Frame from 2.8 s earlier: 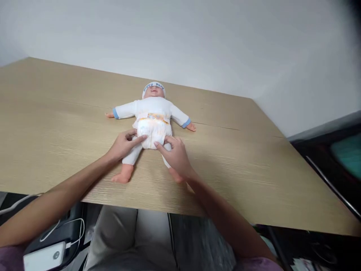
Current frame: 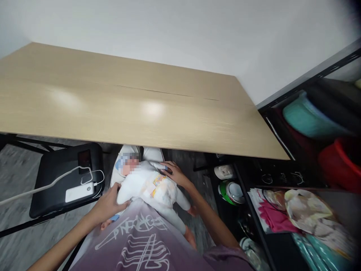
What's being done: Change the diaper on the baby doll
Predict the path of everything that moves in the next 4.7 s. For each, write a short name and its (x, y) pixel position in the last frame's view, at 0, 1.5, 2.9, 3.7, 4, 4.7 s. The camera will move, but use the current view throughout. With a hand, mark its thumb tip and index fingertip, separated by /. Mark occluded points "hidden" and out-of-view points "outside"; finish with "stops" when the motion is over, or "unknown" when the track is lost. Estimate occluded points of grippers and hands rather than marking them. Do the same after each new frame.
baby doll in white outfit: (148, 184) (150, 185) (139, 187) (139, 185) (140, 186) (137, 197)
white diaper with orange print: (161, 191) (174, 202) hidden (155, 163) (157, 174) (157, 174)
left hand: (129, 200)/(123, 192) (171, 194)/(173, 184) (159, 195)/(166, 188) (159, 196)/(166, 189) (160, 199)/(169, 191) (115, 198)/(111, 190)
right hand: (161, 169)/(159, 166) (178, 197)/(180, 206) unknown

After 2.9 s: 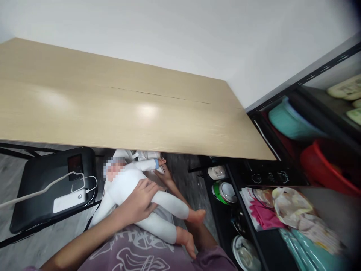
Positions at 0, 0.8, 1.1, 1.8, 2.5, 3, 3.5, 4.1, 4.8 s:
baby doll in white outfit: (135, 194) (135, 191) (135, 193) (133, 205) (154, 163) (151, 150) (147, 116) (148, 88) (147, 84)
white diaper with orange print: hidden (151, 166) (153, 177) stops
left hand: (156, 201)/(163, 193) (156, 202)/(162, 194) (156, 205)/(166, 196) (109, 207)/(105, 198) (132, 155)/(123, 142) (120, 143)/(119, 132) (127, 110)/(121, 106) (132, 86)/(126, 81) (121, 91)/(114, 83)

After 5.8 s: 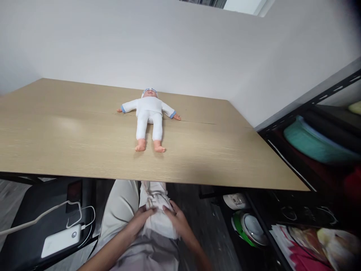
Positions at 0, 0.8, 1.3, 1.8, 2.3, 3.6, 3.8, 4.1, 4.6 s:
white diaper with orange print: (157, 211) (149, 176) (149, 187) (147, 176) (146, 176) (152, 136) (151, 136) (148, 136) (148, 135)
left hand: (160, 209)/(160, 211) (145, 199)/(142, 185) (144, 200)/(142, 189) (129, 149)/(135, 144) (149, 145)/(160, 145) (163, 106)/(167, 111) (161, 109)/(165, 108) (159, 121)/(162, 111) (144, 132)/(146, 126)
right hand: (165, 207)/(164, 203) (157, 198)/(159, 186) (148, 174)/(150, 159) (136, 171)/(140, 155) (136, 172)/(140, 156) (141, 118)/(142, 118) unknown

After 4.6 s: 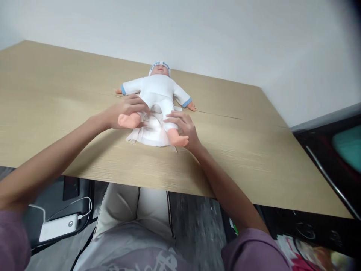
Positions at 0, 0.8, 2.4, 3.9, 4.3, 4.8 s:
baby doll in white outfit: (157, 93) (155, 95) (154, 105) stops
white diaper with orange print: (152, 128) (152, 128) (155, 120) (153, 124) (154, 122) (152, 120)
left hand: (148, 126)/(151, 116) (135, 130)/(146, 129) (144, 95)/(140, 96) (172, 122)/(171, 108) (165, 110)/(168, 97) (132, 113)/(129, 112)
right hand: (171, 126)/(164, 121) (180, 128)/(168, 132) (174, 112)/(175, 117) (170, 118)/(167, 109) (168, 123)/(164, 107) (164, 106)/(160, 101)

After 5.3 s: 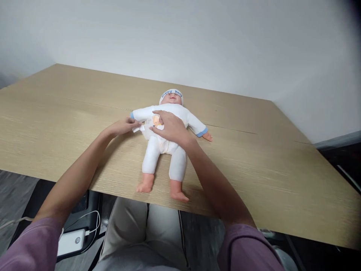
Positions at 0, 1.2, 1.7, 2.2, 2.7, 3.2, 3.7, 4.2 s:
left hand: (144, 126)/(134, 131) (154, 114)/(151, 112) (162, 153)/(155, 150) (165, 145)/(151, 146) (164, 146)/(156, 148) (162, 146)/(152, 139) (163, 146)/(157, 141) (164, 137)/(158, 137)
right hand: (151, 127)/(151, 113) (172, 118)/(162, 111) (173, 155)/(175, 157) (169, 149)/(169, 151) (171, 154)/(169, 152) (173, 146)/(181, 144) (169, 148)/(173, 151) (174, 144)/(176, 149)

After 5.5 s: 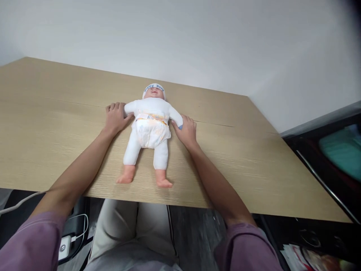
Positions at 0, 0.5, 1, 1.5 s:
baby doll in white outfit: (152, 117) (165, 159) outside outside
white diaper with orange print: (151, 131) (173, 178) outside (167, 270)
left hand: (133, 114)/(127, 107) (131, 156)/(119, 148) outside outside/(124, 257)
right hand: (172, 121)/(177, 116) (187, 140)/(187, 133) (166, 236)/(161, 218) (170, 241)/(164, 234)

